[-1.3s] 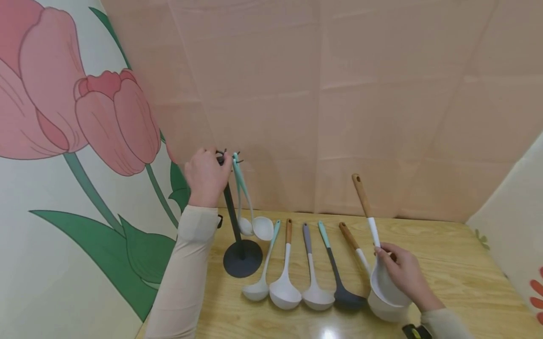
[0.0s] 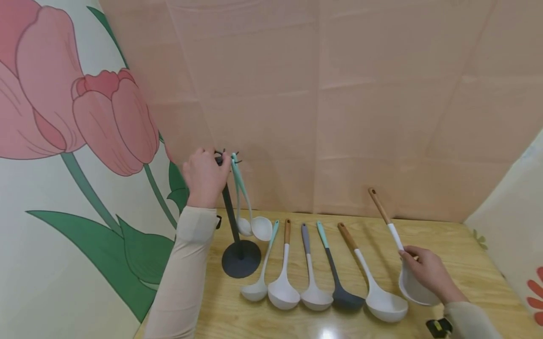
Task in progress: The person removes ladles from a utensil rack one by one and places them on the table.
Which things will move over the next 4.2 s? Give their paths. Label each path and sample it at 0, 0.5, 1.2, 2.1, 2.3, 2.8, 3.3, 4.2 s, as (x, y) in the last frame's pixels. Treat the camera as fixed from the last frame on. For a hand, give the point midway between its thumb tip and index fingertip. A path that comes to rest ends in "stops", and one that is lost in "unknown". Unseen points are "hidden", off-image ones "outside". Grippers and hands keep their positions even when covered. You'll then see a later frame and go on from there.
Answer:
white ladle with wooden handle: (400, 245) (398, 250) (401, 259) (393, 263) (393, 262) (395, 269) stops
right hand: (411, 251) (410, 257) (412, 263) (406, 266) (404, 260) (368, 245) (313, 237) (263, 226)

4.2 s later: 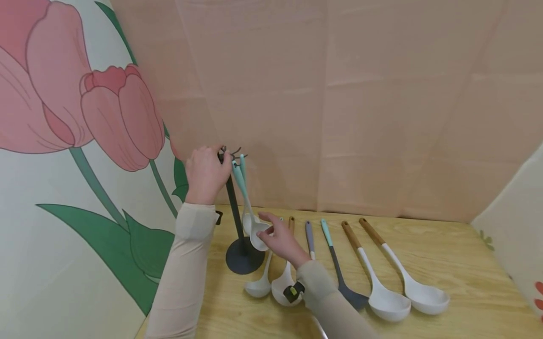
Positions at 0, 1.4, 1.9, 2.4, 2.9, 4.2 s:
white ladle with teal handle: (249, 207) (243, 215) (243, 221) (247, 222) (249, 223) (257, 223)
right hand: (268, 224) (256, 229) (252, 233) (254, 235) (257, 234) (264, 238)

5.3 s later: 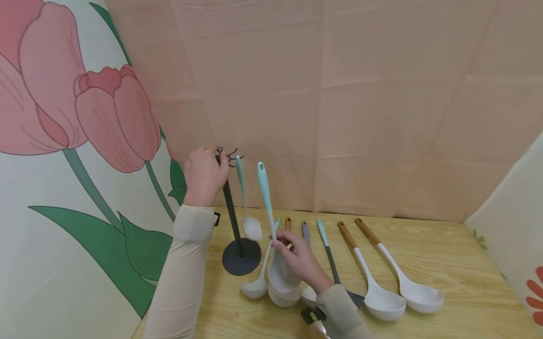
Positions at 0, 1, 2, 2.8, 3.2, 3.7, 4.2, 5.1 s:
white ladle with teal handle: (272, 226) (304, 233) (331, 240) (374, 243) (392, 237) (419, 236) (426, 240) (416, 271)
right hand: (282, 241) (314, 246) (340, 249) (378, 249) (409, 243) (434, 241) (441, 248) (429, 276)

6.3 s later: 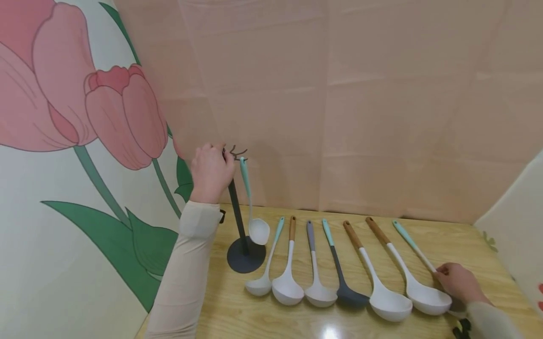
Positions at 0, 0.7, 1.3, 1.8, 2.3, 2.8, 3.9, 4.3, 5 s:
white ladle with teal handle: (250, 202) (250, 202) (250, 202) (250, 202) (250, 202) (250, 202) (245, 208) (243, 214) (242, 216)

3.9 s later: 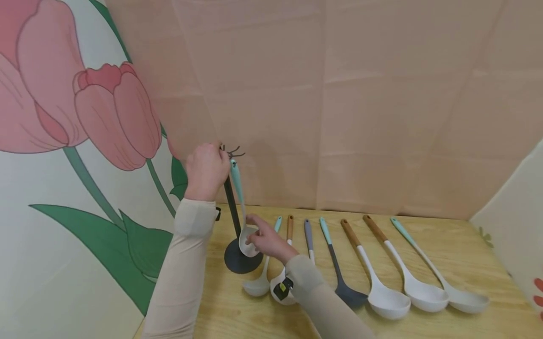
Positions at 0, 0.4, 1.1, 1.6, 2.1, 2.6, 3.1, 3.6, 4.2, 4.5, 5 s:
white ladle with teal handle: (243, 208) (242, 215) (242, 217) (245, 217) (248, 218) (249, 219) (256, 218) (261, 218) (274, 218) (279, 220) (290, 224)
right hand: (256, 226) (251, 229) (252, 232) (254, 231) (256, 231) (259, 233) (264, 233) (270, 232) (282, 231) (288, 233) (299, 236)

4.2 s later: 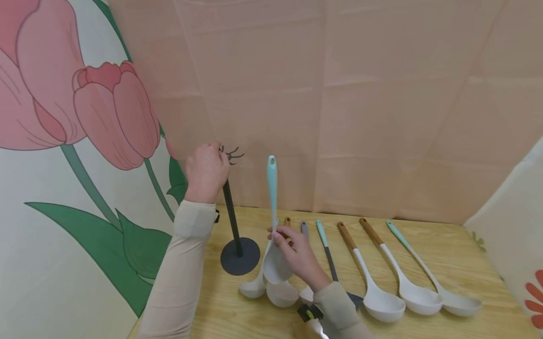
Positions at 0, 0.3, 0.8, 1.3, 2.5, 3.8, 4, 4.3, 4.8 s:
white ladle with teal handle: (274, 218) (279, 220) (289, 224) (302, 229) (353, 236) (440, 238) (449, 240) (460, 243) hidden
right hand: (280, 233) (286, 234) (296, 237) (309, 242) (363, 249) (453, 247) (462, 247) (474, 248) unknown

